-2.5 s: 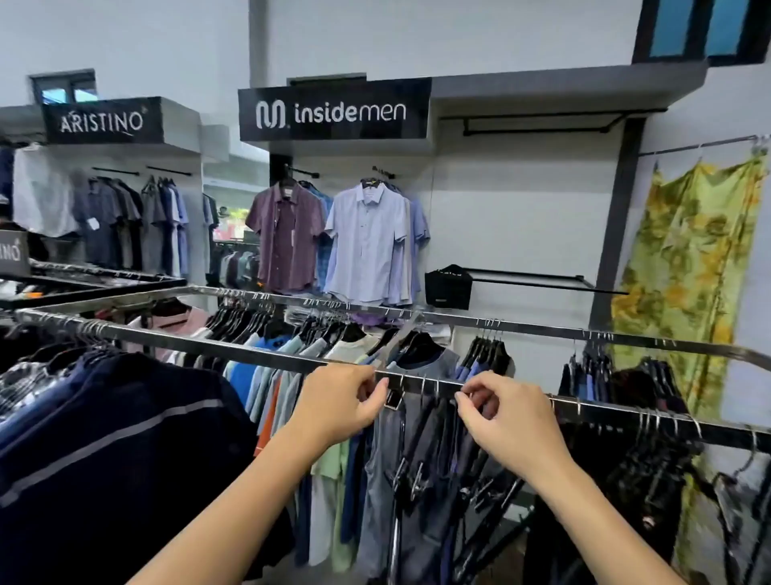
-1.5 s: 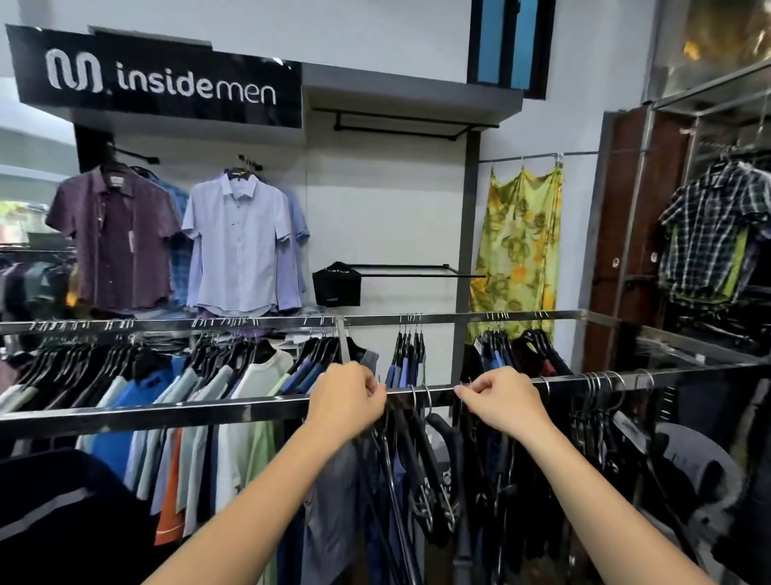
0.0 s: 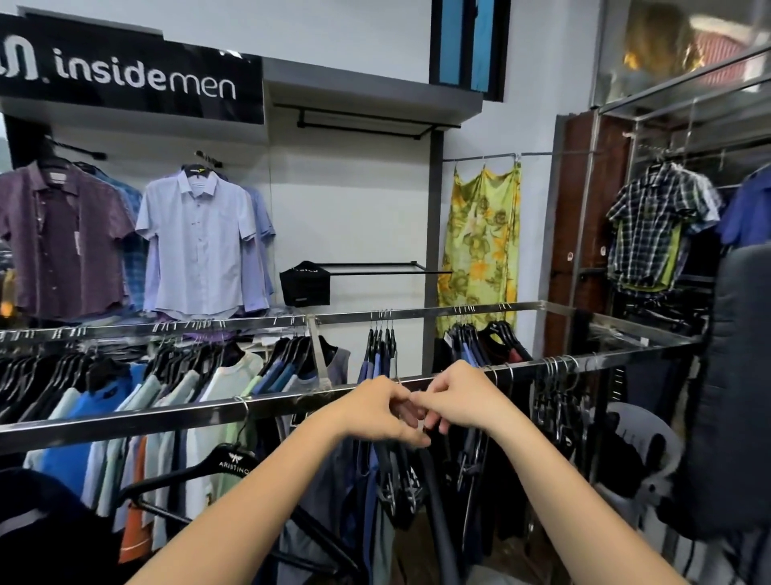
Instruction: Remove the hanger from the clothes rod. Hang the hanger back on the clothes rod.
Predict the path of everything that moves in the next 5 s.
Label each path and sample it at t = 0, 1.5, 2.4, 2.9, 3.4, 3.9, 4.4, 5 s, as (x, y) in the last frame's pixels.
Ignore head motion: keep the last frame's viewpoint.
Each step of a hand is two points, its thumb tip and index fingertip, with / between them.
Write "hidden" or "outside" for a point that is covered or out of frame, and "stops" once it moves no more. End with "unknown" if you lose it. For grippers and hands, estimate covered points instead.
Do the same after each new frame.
black Aristino hanger: hidden hidden hidden hidden hidden (484, 458) (489, 454) (441, 456)
thick matte dark hanger: (440, 507) (248, 475) (276, 448) stops
black trouser hanger with metal clips: (392, 482) (392, 482) (392, 482) (392, 457) (348, 466) (373, 486) stops
black trouser hanger with metal clips: (412, 476) (412, 476) (412, 476) (409, 459) (375, 465) (433, 466) stops
black trouser hanger with metal clips: hidden hidden hidden hidden (491, 429) (477, 442) (445, 449) (419, 464)
left hand: (430, 441)/(425, 426) (264, 402)/(255, 413) (360, 376)/(337, 378) (409, 383)/(396, 381) (386, 374)/(384, 370) (492, 371)/(488, 352) (469, 384)/(450, 379) (470, 370)/(457, 367)
right hand: (412, 396)/(424, 420) (372, 422)/(369, 422) (432, 374)/(436, 387) (445, 387)/(446, 396) (394, 397)/(393, 401) (513, 356)/(514, 369) (485, 380)/(490, 387) (457, 413)/(449, 410)

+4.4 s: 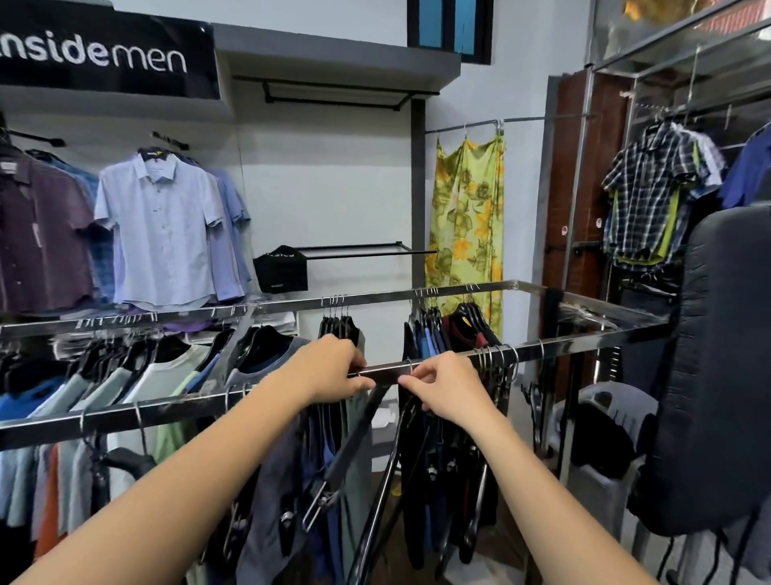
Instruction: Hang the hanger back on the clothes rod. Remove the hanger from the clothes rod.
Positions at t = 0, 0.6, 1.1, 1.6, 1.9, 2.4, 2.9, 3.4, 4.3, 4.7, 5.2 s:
black Aristino hanger: (392, 464) (328, 469) (353, 468) (344, 466) (349, 465) (348, 466) (343, 468) (356, 472) (213, 402) outside outside
black Blentino hanger with silver label: hidden hidden hidden hidden hidden hidden (492, 447) (425, 478) (81, 474) outside outside
black trouser hanger with metal clips: (343, 458) (304, 480) (295, 476) (291, 471) (292, 468) (293, 470) (296, 470) (289, 475) hidden hidden hidden
black trouser hanger with metal clips: hidden hidden (435, 437) (420, 444) (381, 455) (403, 453) (403, 453) (403, 453) hidden hidden hidden
left hand: (375, 383)/(361, 376) (375, 367)/(367, 363) (369, 374)/(355, 366) (365, 378)/(352, 366) (361, 378)/(352, 366) (361, 376)/(354, 364) (358, 382)/(353, 366) (338, 371)/(349, 360) (103, 302)/(128, 276) outside outside
right hand: (398, 377)/(406, 385) (356, 418)/(352, 413) (474, 366)/(479, 369) (434, 372)/(433, 381) (401, 381)/(396, 382) (479, 362)/(488, 359) (461, 352)/(460, 359) (410, 358)/(416, 364) (113, 306)/(129, 319) outside outside

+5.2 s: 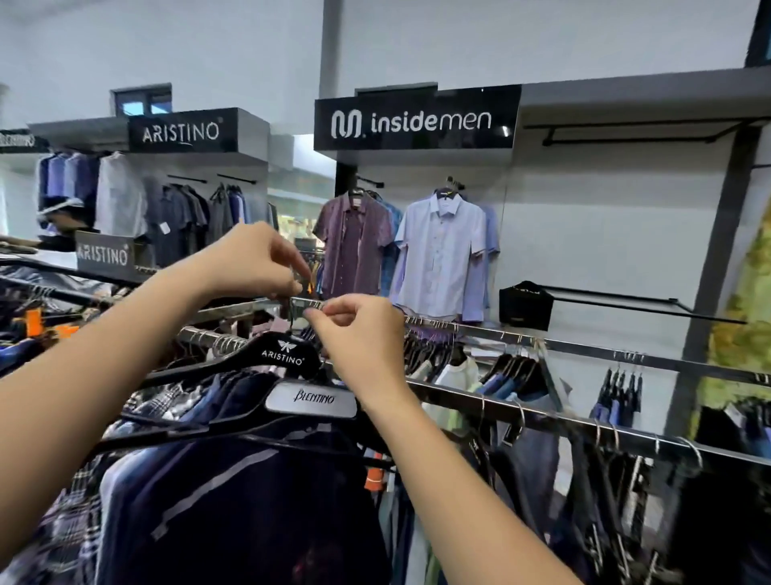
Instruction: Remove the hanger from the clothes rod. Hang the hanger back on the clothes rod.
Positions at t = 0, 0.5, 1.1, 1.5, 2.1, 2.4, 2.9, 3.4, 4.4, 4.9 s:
black Aristino hanger: (271, 364) (329, 436) (398, 456) (381, 451) (428, 439) stops
black Blentino hanger with silver label: (304, 416) (361, 454) (438, 478) (433, 485) (448, 466) stops
bunch of black clip hangers: hidden hidden outside outside outside (648, 545) (764, 583) (755, 580) (736, 574) (732, 580)
left hand: (296, 289)/(314, 282) (351, 370)/(358, 358) (408, 384)/(414, 378) (404, 384)/(404, 377) (508, 380)/(495, 374) (725, 441)/(706, 434) outside outside outside outside
right hand: (308, 310)/(318, 319) (365, 371)/(371, 381) (442, 398)/(447, 407) (436, 398)/(437, 408) (543, 385)/(544, 396) (748, 434)/(739, 446) outside outside outside outside

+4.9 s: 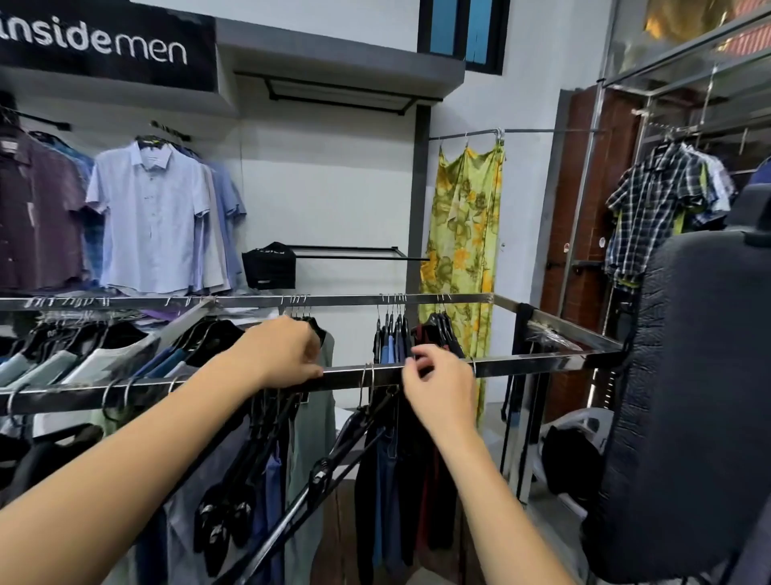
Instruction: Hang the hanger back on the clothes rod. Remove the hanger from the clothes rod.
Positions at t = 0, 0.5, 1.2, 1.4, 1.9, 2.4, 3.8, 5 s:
plain glossy black hanger: (331, 464) (361, 465) (324, 461) (304, 466) (178, 461) outside outside outside
black Blentino hanger with silver label: hidden (469, 469) (417, 457) (386, 469) (217, 476) outside outside outside
bunch of black clip hangers: (235, 489) (185, 488) (87, 488) stops
left hand: (321, 369)/(311, 361) (373, 374)/(360, 393) (328, 362)/(307, 380) (311, 363)/(291, 383) (206, 335)/(183, 360) outside outside outside
right hand: (408, 360)/(408, 349) (475, 380)/(471, 384) (404, 367)/(399, 378) (379, 362)/(375, 375) (264, 342)/(260, 357) outside outside outside

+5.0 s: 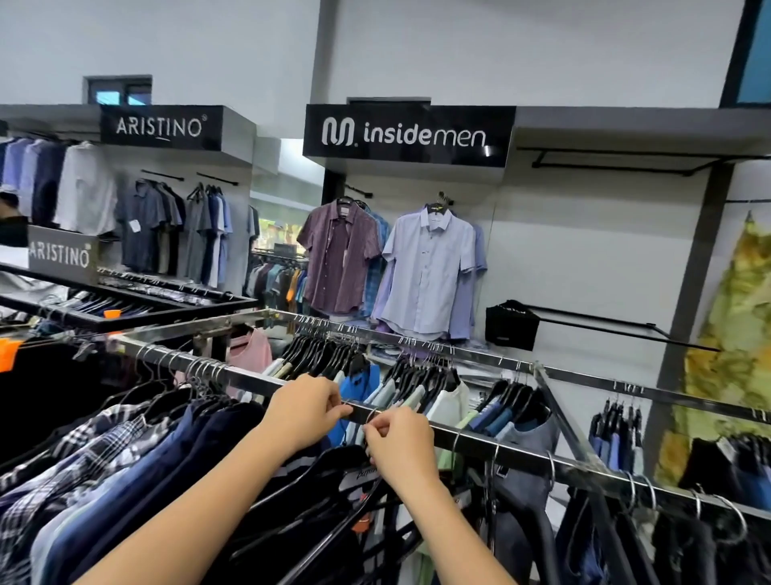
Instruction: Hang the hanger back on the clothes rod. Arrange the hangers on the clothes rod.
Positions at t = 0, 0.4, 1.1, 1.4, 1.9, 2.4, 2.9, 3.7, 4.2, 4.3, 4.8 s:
black Blentino hanger with silver label: (367, 495) (373, 497) (469, 537) hidden hidden hidden hidden hidden hidden hidden hidden
left hand: (353, 403)/(338, 406) (397, 430)/(386, 429) (493, 458)/(471, 462) (561, 494)/(538, 494) (738, 553)/(700, 491) (739, 550)/(710, 493) outside/(756, 522) outside (723, 562)/(715, 575) (716, 579)/(708, 581) outside
right hand: (365, 421)/(362, 436) (409, 452)/(405, 457) (524, 489)/(514, 486) (623, 539)/(602, 517) (749, 583)/(759, 504) (765, 583)/(758, 500) outside outside outside outside outside

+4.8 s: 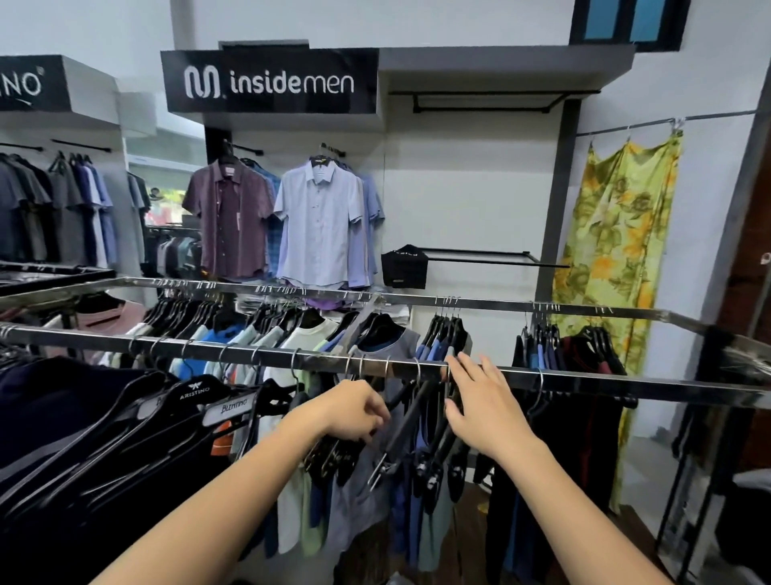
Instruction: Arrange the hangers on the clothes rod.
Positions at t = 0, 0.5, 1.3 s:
bunch of black clip hangers: (436, 446) (435, 463) (440, 454)
left hand: (374, 420)/(384, 423) (328, 380)/(346, 352) (318, 393)/(346, 352)
right hand: (445, 393)/(451, 350) (397, 391)/(394, 342) (378, 402)/(367, 352)

